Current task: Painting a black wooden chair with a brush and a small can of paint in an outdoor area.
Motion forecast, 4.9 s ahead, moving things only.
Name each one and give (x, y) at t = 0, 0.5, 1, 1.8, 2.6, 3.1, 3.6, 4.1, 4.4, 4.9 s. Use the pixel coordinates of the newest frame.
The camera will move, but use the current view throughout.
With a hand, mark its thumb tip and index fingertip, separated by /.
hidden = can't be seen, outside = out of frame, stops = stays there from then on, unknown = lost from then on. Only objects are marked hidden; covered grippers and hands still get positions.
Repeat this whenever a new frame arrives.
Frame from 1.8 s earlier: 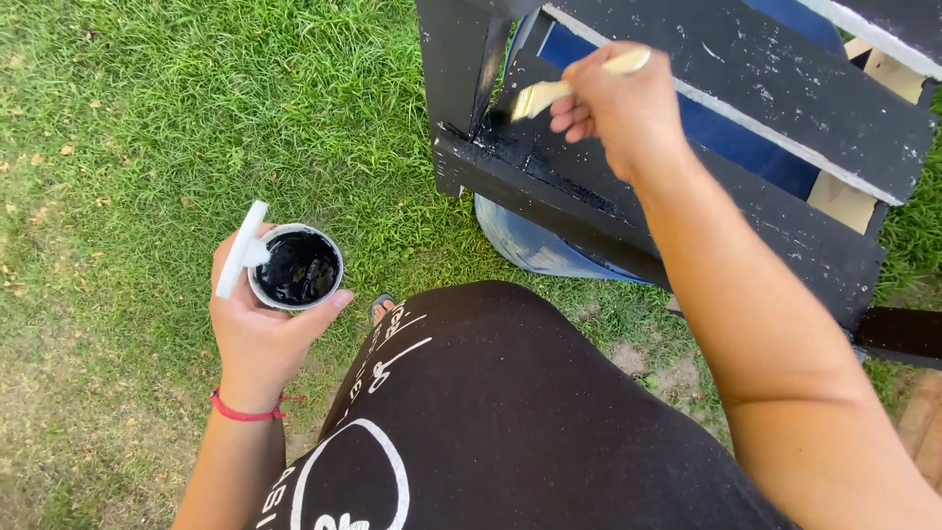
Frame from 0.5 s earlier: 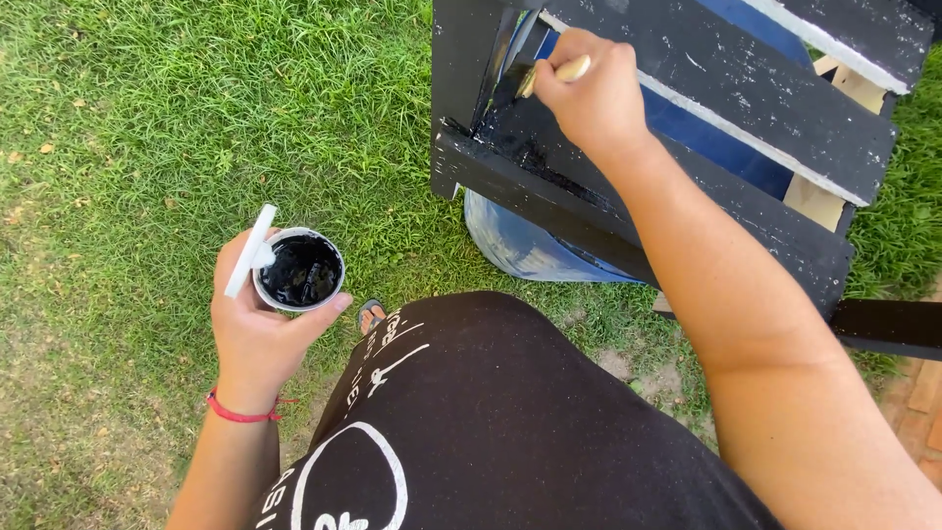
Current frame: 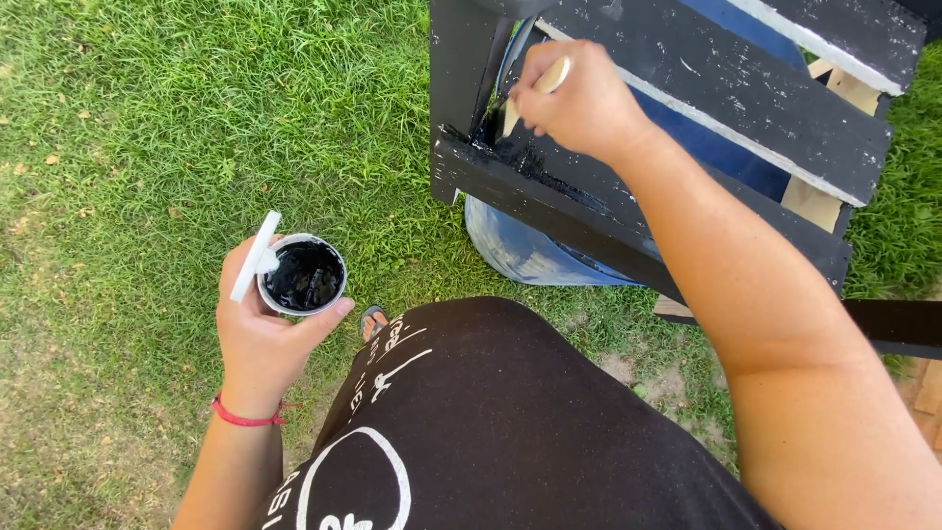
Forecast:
small can of black paint with white lid: (302, 275) (308, 266) (314, 254) (305, 251) (268, 238) (274, 239) (285, 232) (244, 199) (209, 187) (211, 181)
paintbrush with pale wooden handle: (528, 97) (532, 87) (509, 132) (473, 156) (477, 162) (443, 155) (443, 167) (427, 137) (428, 162) (416, 155)
left hand: (348, 300)/(279, 238) (352, 292)/(284, 221) (357, 280)/(289, 209) (345, 280)/(274, 213) (301, 269)/(241, 203) (308, 268)/(248, 202) (319, 262)/(257, 193) (269, 237)/(223, 164) (231, 226)/(194, 150) (224, 221)/(206, 145)
right hand: (526, 87)/(536, 104) (523, 75)/(536, 97) (511, 138)/(502, 133) (476, 164)/(472, 162) (476, 170)/(470, 163) (446, 164)/(441, 158) (448, 164)/(447, 176) (423, 130)/(428, 154) (423, 153)/(426, 169) (419, 155)/(414, 160)

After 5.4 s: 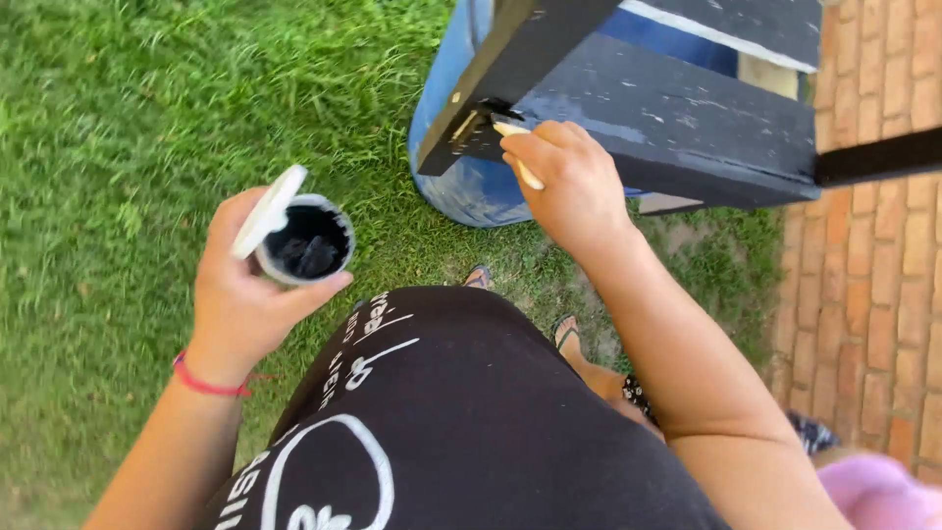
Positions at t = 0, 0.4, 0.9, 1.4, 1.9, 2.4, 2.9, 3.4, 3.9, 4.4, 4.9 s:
small can of black paint with white lid: (303, 241) (325, 245) (414, 235) (591, 246) (554, 238) (532, 197) (531, 190) (583, 189) (619, 192) (634, 199) (551, 195)
paintbrush with pale wooden handle: (512, 147) (637, 233) (694, 248) (754, 256) (653, 111) (650, 126) (680, 151) (787, 246) (723, 260) (731, 253) (705, 247)
left hand: (343, 278)/(278, 193) (360, 284)/(313, 194) (449, 273)/(446, 199) (606, 279)/(599, 202) (580, 269)/(556, 199) (550, 239)/(543, 158) (552, 228)/(546, 147) (596, 229)/(603, 149) (641, 233)/(636, 153) (646, 246)/(657, 154) (574, 244)/(564, 153)
right hand: (513, 159)/(508, 152) (642, 234)/(636, 223) (696, 256)/(699, 243) (754, 255)/(747, 253) (665, 98)/(659, 108) (653, 123)/(649, 137) (690, 146)/(679, 150) (786, 246)/(780, 245) (714, 277)/(722, 260) (729, 273)/(727, 259) (703, 267)/(708, 250)

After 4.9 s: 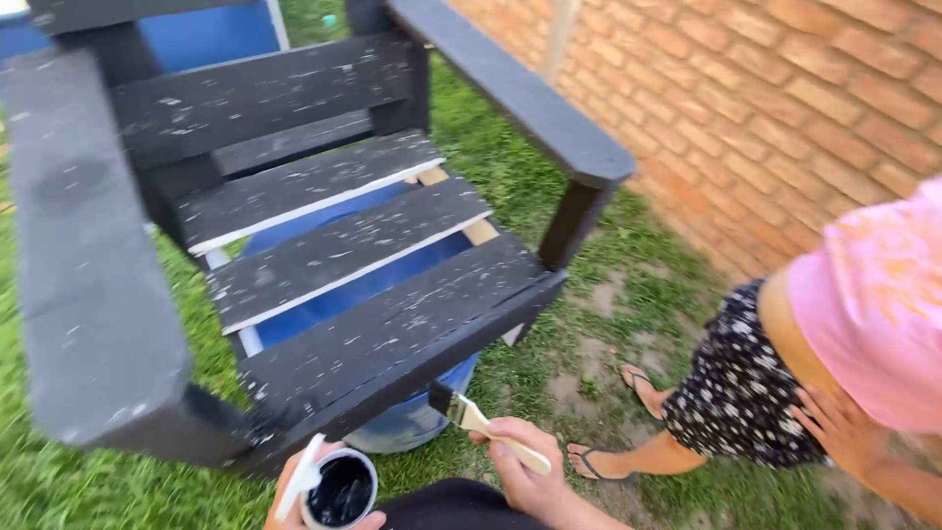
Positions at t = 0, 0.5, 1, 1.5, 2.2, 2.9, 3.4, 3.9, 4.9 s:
small can of black paint with white lid: (337, 489) (368, 466) (376, 463) (377, 467) (522, 433) (523, 460) (522, 457) (529, 445) (493, 460)
paintbrush with pale wooden handle: (486, 427) (526, 428) (539, 434) (569, 423) (575, 395) (536, 358) (531, 368) (545, 388) (590, 398)
left hand: (385, 513)/(332, 442) (410, 499)/(378, 431) (415, 496)/(389, 424) (416, 499)/(391, 426) (547, 465)/(522, 390) (554, 487)/(509, 414) (554, 485)/(506, 414) (558, 471)/(514, 402) (528, 468)/(479, 419)
right hand: (497, 443)/(488, 429) (534, 447)/(527, 430) (554, 447)/(541, 433) (578, 427)/(568, 422) (568, 384)/(553, 381) (530, 350)/(519, 345) (524, 360)/(515, 351) (540, 383)/(530, 376) (593, 403)/(591, 401)

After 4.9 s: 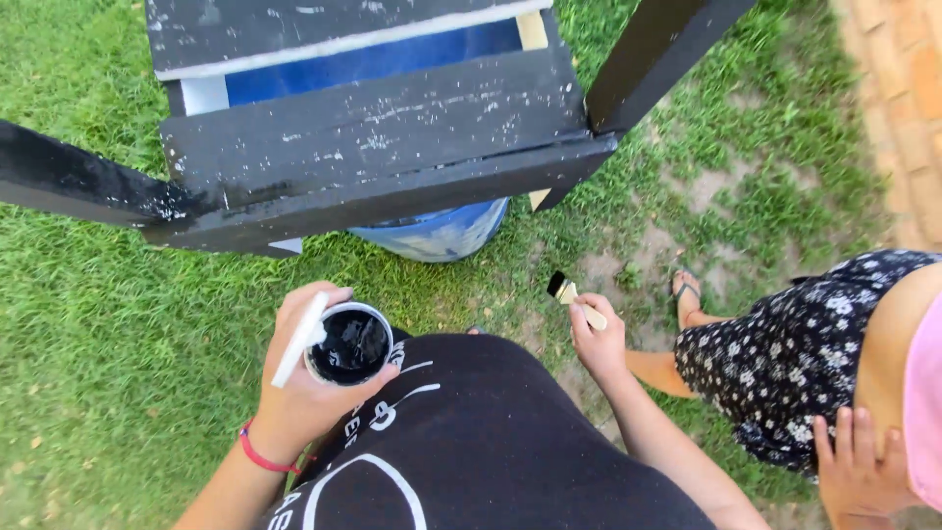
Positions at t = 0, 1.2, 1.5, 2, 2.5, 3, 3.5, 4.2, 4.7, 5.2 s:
small can of black paint with white lid: (347, 344) (282, 285) (249, 252) (221, 237) (258, 221) (293, 212) (188, 272) (198, 242) (192, 216) (194, 210)
paintbrush with pale wooden handle: (575, 302) (567, 317) (318, 376) (194, 301) (286, 257) (358, 238) (452, 2) outside outside outside
left hand: (393, 366)/(348, 295) (323, 317)/(252, 236) (283, 290)/(209, 198) (263, 242)/(172, 164) (297, 228)/(214, 150) (339, 260)/(273, 169) (230, 311)/(181, 217) (242, 275)/(188, 188) (240, 247)/(183, 163) (238, 246)/(179, 154)
right hand: (575, 308)/(576, 305) (576, 349)/(564, 324) (356, 411)/(325, 382) (197, 310)/(200, 288) (259, 254)/(281, 230) (361, 265)/(421, 214) outside/(472, 1) outside outside outside

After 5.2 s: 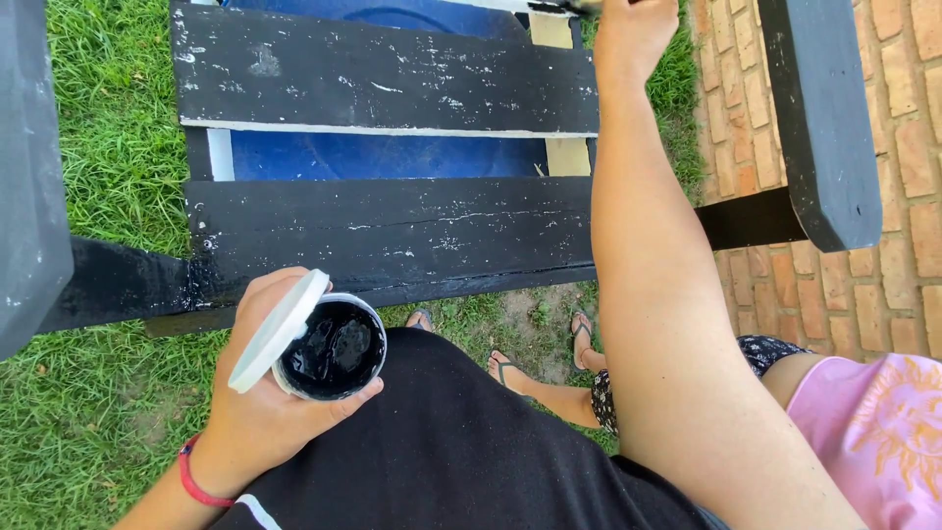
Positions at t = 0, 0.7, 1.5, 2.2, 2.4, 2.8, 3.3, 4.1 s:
small can of black paint with white lid: (330, 347) (327, 346) (324, 350) (322, 359) (332, 359) (329, 360) (342, 363) (331, 370)
paintbrush with pale wooden handle: (581, 6) outside outside outside outside (532, 1) outside outside
left hand: (375, 387)/(317, 280) (373, 387)/(314, 281) (368, 395)/(308, 293) (368, 400)/(303, 300) (375, 398)/(311, 296) (371, 402)/(307, 298) (380, 407)/(319, 303) (370, 412)/(305, 312)
right hand: outside/(627, 17) outside outside outside outside (547, 4)/outside outside outside

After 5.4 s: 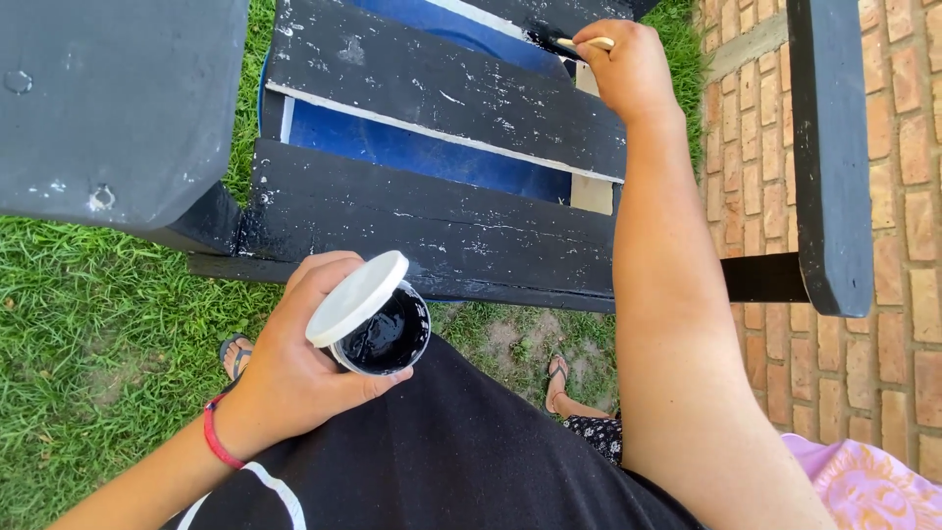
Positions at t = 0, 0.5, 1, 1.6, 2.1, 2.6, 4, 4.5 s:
paintbrush with pale wooden handle: (571, 43) (579, 49) (575, 65) (567, 47) (570, 65) (603, 45) (606, 69) (608, 63)
right hand: (581, 46)/(575, 46) (586, 60)/(579, 54) (580, 76)/(573, 69) (574, 62)/(573, 51) (577, 73)/(570, 67) (600, 54)/(590, 49) (618, 68)/(612, 61) (619, 62)/(612, 56)

